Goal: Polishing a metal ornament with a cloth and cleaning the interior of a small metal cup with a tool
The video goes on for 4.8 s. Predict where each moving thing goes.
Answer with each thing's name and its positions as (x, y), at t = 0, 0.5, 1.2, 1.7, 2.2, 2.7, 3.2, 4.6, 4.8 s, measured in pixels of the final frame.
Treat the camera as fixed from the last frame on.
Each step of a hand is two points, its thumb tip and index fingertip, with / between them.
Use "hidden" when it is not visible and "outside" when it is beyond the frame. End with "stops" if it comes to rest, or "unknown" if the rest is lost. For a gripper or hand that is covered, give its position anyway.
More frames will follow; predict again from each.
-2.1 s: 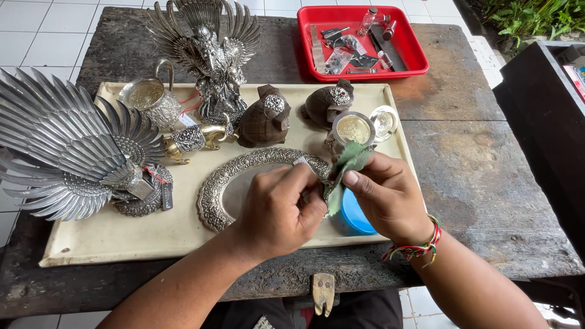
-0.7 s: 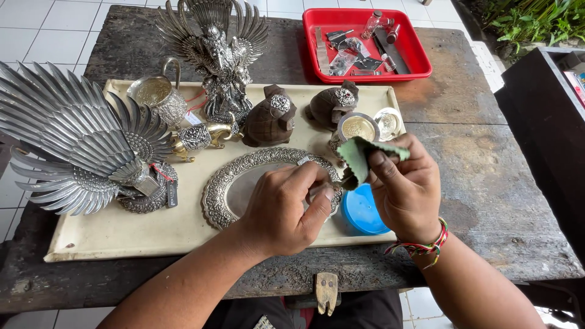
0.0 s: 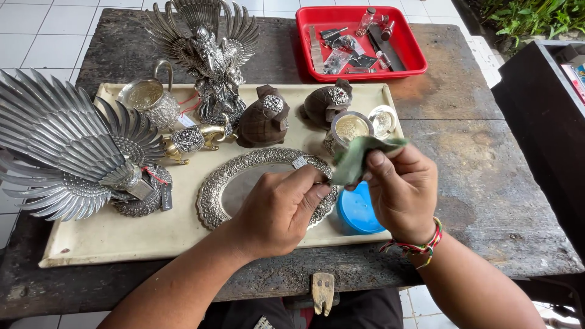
green polishing cloth: (359, 158) (360, 169) (358, 187) (336, 194) (343, 188) (342, 173) (329, 164) (333, 175) (333, 182)
small silver spoon: (329, 182) (331, 185) (327, 191) (343, 174) (358, 158) (372, 144) (359, 157) (359, 163) (365, 158)
left hand: (320, 183)/(324, 191) (320, 186)/(323, 196) (320, 191)/(322, 197) (316, 197)/(314, 206) (326, 183)/(316, 185) (336, 206)/(306, 182) (319, 172)/(318, 171) (323, 176)/(305, 197) (317, 180)/(314, 197)
right hand: (374, 157)/(370, 161) (371, 165)/(366, 161) (341, 184)/(342, 182) (335, 197)/(345, 205) (332, 192)/(337, 198) (346, 176)/(351, 162) (349, 166)/(349, 175) (356, 160)/(355, 169) (367, 152)/(363, 158)

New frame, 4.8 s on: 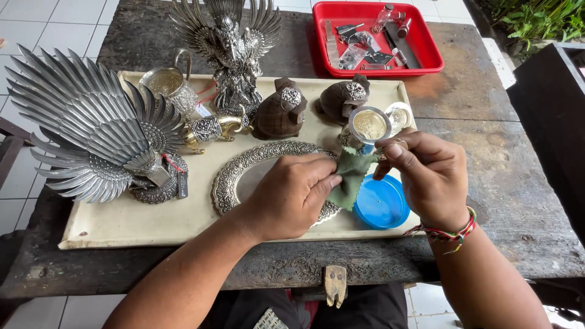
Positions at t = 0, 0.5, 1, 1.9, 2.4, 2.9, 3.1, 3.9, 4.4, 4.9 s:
green polishing cloth: (350, 175) (354, 177) (354, 171) (350, 166) (346, 165) (347, 164) (350, 177) (344, 165) (328, 156) (337, 164)
small silver spoon: (382, 153) (381, 154) (381, 157) (376, 161) (372, 160) (372, 157) (373, 161) (369, 164) (378, 160) (370, 164)
left hand: (334, 173)/(330, 190) (342, 176)/(330, 195) (342, 177)/(324, 187) (349, 175)/(320, 190) (346, 174)/(314, 188) (343, 174)/(319, 186) (338, 176)/(333, 192) (343, 170)/(313, 189) (316, 162)/(332, 169) (323, 159)/(299, 182)
right hand: (385, 147)/(380, 153) (387, 150)/(381, 157) (399, 149)/(392, 150) (367, 165)/(365, 174) (366, 162)/(364, 174) (369, 157)/(368, 171) (387, 150)/(384, 166) (368, 161)/(370, 183) (420, 145)/(420, 163) (410, 145)/(413, 161)

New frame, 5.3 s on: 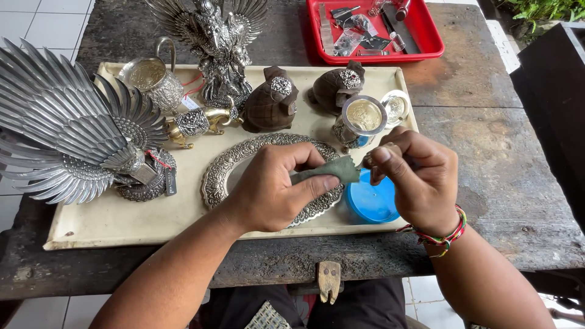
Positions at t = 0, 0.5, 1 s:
green polishing cloth: (331, 171) (321, 148) (303, 139)
left hand: (335, 180)/(322, 183) (323, 159)/(334, 152) (302, 141)/(309, 152)
right hand: (377, 148)/(380, 172) (386, 156)/(387, 142) (378, 164)/(371, 155)

